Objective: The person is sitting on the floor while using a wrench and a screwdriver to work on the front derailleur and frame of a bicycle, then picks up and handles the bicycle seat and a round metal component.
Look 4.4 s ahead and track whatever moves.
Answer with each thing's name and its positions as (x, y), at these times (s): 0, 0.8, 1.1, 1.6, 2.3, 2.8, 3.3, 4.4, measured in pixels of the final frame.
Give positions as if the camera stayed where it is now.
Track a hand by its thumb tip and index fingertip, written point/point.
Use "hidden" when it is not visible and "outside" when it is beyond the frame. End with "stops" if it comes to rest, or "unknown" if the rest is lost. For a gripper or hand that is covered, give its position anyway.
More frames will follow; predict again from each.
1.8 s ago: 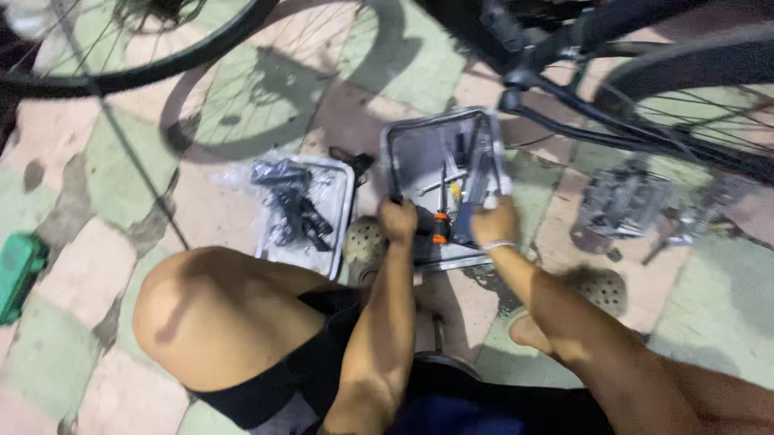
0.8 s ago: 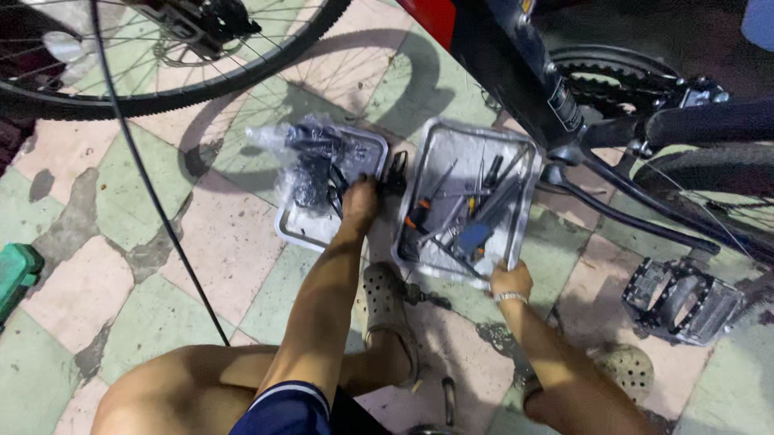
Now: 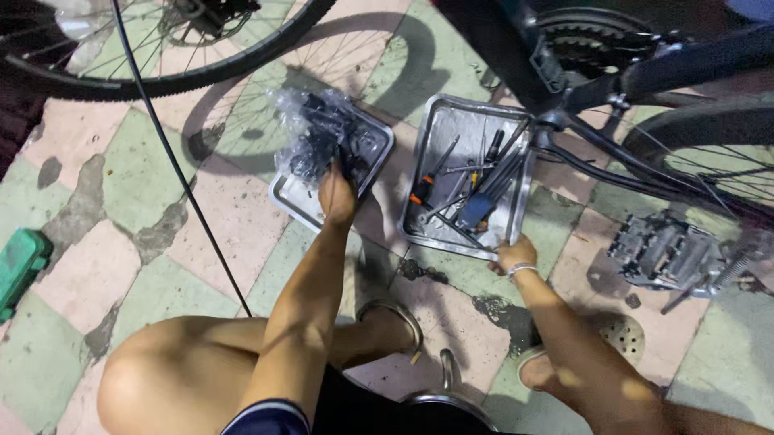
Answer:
metal tray of hand tools: (469, 179) (459, 221) (545, 203) stops
black bicycle with red lettering: (520, 60) (520, 60) (520, 60) (616, 182) outside outside outside (388, 399)
left hand: (347, 175)/(337, 157) (428, 215)/(425, 235) unknown
right hand: (504, 236)/(505, 234) (570, 325)/(550, 324) unknown

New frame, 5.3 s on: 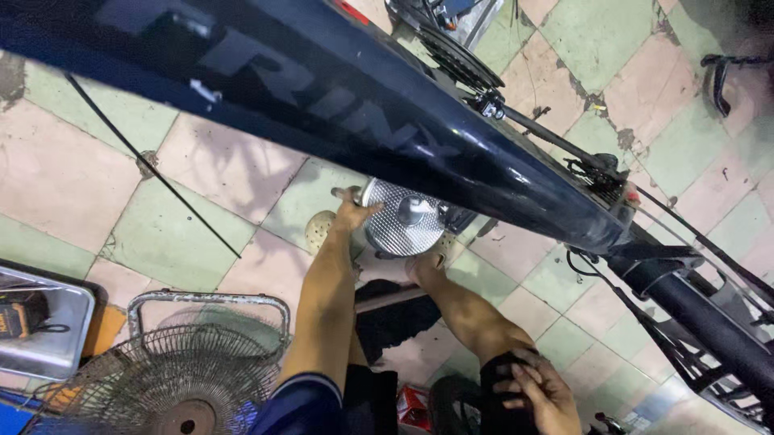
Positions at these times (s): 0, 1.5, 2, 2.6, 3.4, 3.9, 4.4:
round metal stool: (403, 215) (403, 220) (383, 192) (444, 283) outside outside outside
left hand: (380, 203)/(353, 181) (381, 267)/(371, 259) (360, 214)/(325, 215) (433, 293)/(429, 288) outside outside outside
right hand: (521, 369)/(518, 350) outside (683, 422)/(641, 370) (597, 419)/(592, 403) outside outside outside

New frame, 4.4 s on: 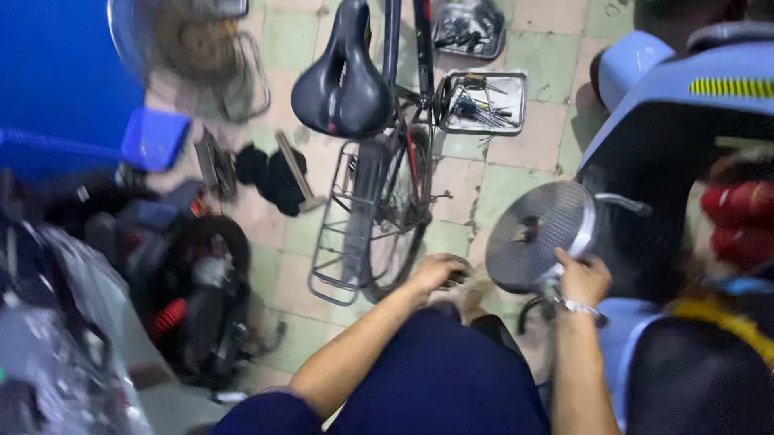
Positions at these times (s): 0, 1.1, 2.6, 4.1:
black bicycle with red lettering: (397, 85) (397, 85) (397, 85) outside
round metal stool: (541, 237) (476, 56) (499, 124) outside
left hand: (466, 275)/(472, 274) (420, 115)/(420, 115) (444, 139)/(437, 144) (351, 82)/(361, 91)
right hand: (564, 258)/(575, 267) (482, 42)/(497, 43) (521, 115)/(524, 130) outside

